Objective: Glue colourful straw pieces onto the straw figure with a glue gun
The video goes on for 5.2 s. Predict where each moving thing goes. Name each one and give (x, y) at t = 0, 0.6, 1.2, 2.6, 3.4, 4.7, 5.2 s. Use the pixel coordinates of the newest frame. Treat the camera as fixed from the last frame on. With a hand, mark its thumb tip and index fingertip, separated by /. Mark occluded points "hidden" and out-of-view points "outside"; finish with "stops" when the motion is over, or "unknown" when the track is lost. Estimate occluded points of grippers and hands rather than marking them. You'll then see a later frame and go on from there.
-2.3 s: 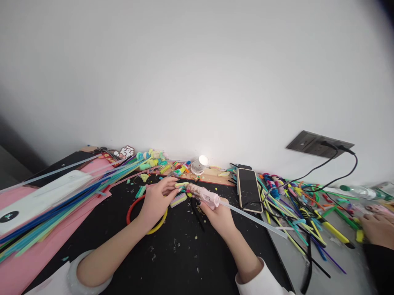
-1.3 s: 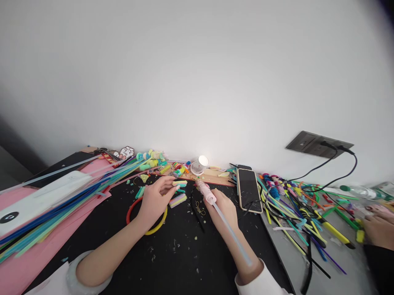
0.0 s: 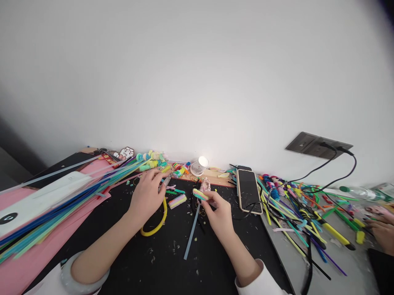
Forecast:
multicoloured pipe-cleaner figure: (200, 195) (199, 195) (193, 204) (192, 201) stops
short pink pipe-cleaner piece: hidden (170, 178) (194, 202) (193, 200) (193, 199) hidden hidden
left hand: (164, 182)/(167, 177) (167, 180)/(171, 181) (185, 197)/(190, 203) (190, 203)/(190, 198) (191, 203)/(190, 199) (190, 202)/(191, 197) (191, 201)/(191, 195)
right hand: (204, 200)/(201, 196) (203, 201)/(199, 196) (196, 207)/(191, 203) (196, 207)/(196, 196) (198, 201)/(196, 199) stops

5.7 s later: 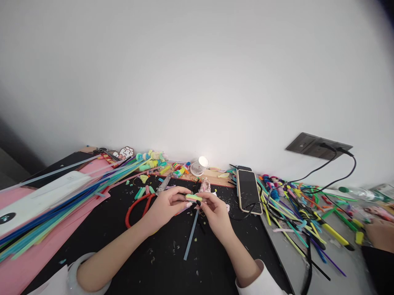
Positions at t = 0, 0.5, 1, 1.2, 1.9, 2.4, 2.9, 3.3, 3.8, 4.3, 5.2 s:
multicoloured pipe-cleaner figure: (193, 198) (189, 193) (184, 188) (182, 187) (182, 186) (178, 185) (176, 185) (176, 181) (173, 180) (175, 182) (178, 181)
left hand: (191, 204)/(192, 194) (188, 200)/(186, 190) (183, 186)/(180, 183) (181, 183)/(178, 183) (181, 183)/(179, 183) (179, 179)/(175, 185) (177, 178)/(175, 185) (176, 178)/(174, 180) (172, 177)/(171, 180) (171, 179)/(171, 181) (173, 181)/(176, 177)
right hand: (199, 203)/(195, 196) (214, 202)/(211, 187) (210, 205)/(213, 189) (212, 206)/(212, 193) (208, 198)/(208, 191) (208, 197)/(206, 192) (208, 199)/(204, 195) (207, 198)/(203, 194) (206, 199)/(201, 195) stops

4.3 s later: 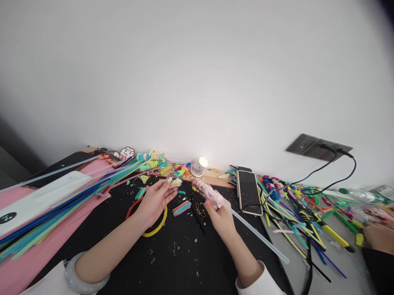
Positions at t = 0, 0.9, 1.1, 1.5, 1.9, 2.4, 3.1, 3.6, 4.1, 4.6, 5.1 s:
pink glue gun: (210, 193) (210, 193) (210, 193) (207, 197) (205, 198) (202, 200) (206, 196) (209, 195) (204, 198) (203, 199) (207, 195)
left hand: (171, 179)/(172, 181) (174, 181)/(177, 177) (174, 183)/(177, 177) (173, 183)/(173, 181) (176, 184)/(173, 185) (178, 185)/(172, 187) (178, 186)/(173, 188) stops
right hand: (206, 199)/(201, 196) (206, 199)/(202, 199) (206, 199)/(202, 198) (202, 203)/(199, 200) (200, 205)/(197, 201) (200, 207)/(198, 209) (202, 203)/(197, 200) (205, 201)/(201, 199) (201, 204)/(197, 205) (200, 205)/(194, 203) (203, 202)/(198, 196)

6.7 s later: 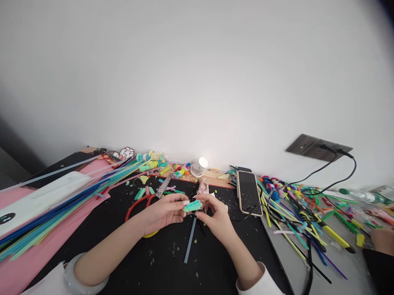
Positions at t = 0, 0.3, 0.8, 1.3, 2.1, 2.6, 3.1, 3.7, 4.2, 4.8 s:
multicoloured pipe-cleaner figure: (193, 206) (194, 210) (206, 196) (205, 196) (203, 198) (199, 201) stops
short pink pipe-cleaner piece: (148, 191) (148, 191) hidden hidden (177, 188) (192, 197) (193, 202) stops
left hand: (191, 202)/(189, 202) (192, 203)/(190, 206) (173, 178)/(170, 179) (148, 184)/(143, 184) (178, 182)/(173, 186) (188, 193)/(184, 198) (192, 197)/(184, 204) (191, 197)/(184, 204) (187, 197)/(183, 203) (192, 196)/(192, 199)
right hand: (195, 211)/(193, 199) (194, 212)/(192, 207) (204, 199)/(205, 195) (204, 198)/(204, 196) (202, 201)/(201, 198) (199, 205)/(196, 200) (196, 208)/(193, 203) (195, 208)/(193, 203) stops

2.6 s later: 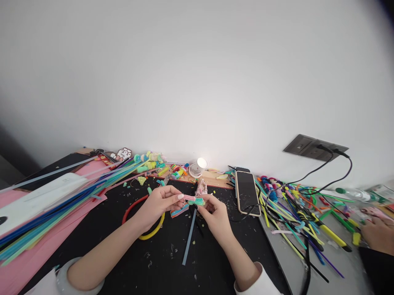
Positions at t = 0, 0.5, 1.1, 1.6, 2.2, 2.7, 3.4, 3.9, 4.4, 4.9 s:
left hand: (185, 193)/(181, 198) (190, 198)/(182, 205) (189, 198)/(182, 205) (185, 198)/(181, 204) (189, 196)/(190, 200) (191, 202)/(189, 203) (192, 199)/(191, 197) (192, 199)/(190, 199) (193, 205)/(190, 202) (193, 203)/(190, 200)

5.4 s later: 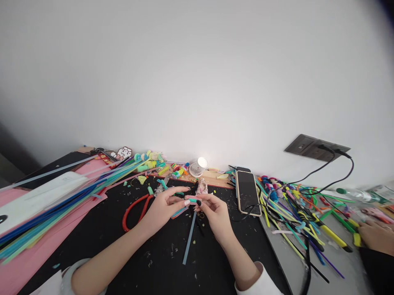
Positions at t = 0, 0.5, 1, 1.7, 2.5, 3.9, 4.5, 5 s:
pink glue gun: (203, 188) (203, 188) (203, 195) (209, 192) (210, 195) (204, 199) (203, 199) (206, 196)
multicoloured pipe-cleaner figure: (193, 201) (192, 200) (184, 189) (175, 182) (173, 182) (177, 187) stops
left hand: (191, 200)/(189, 191) (189, 200)/(189, 196) (183, 188)/(182, 184) (172, 186)/(176, 176) (173, 183)/(178, 181) (179, 184)/(179, 182) (179, 185)/(179, 178) (182, 187)/(182, 180)
right hand: (197, 201)/(195, 198) (197, 201)/(195, 198) (209, 205)/(211, 190) (207, 199)/(205, 194) (204, 201)/(200, 196) (199, 206)/(197, 206) (199, 205)/(195, 205) (202, 203)/(196, 198)

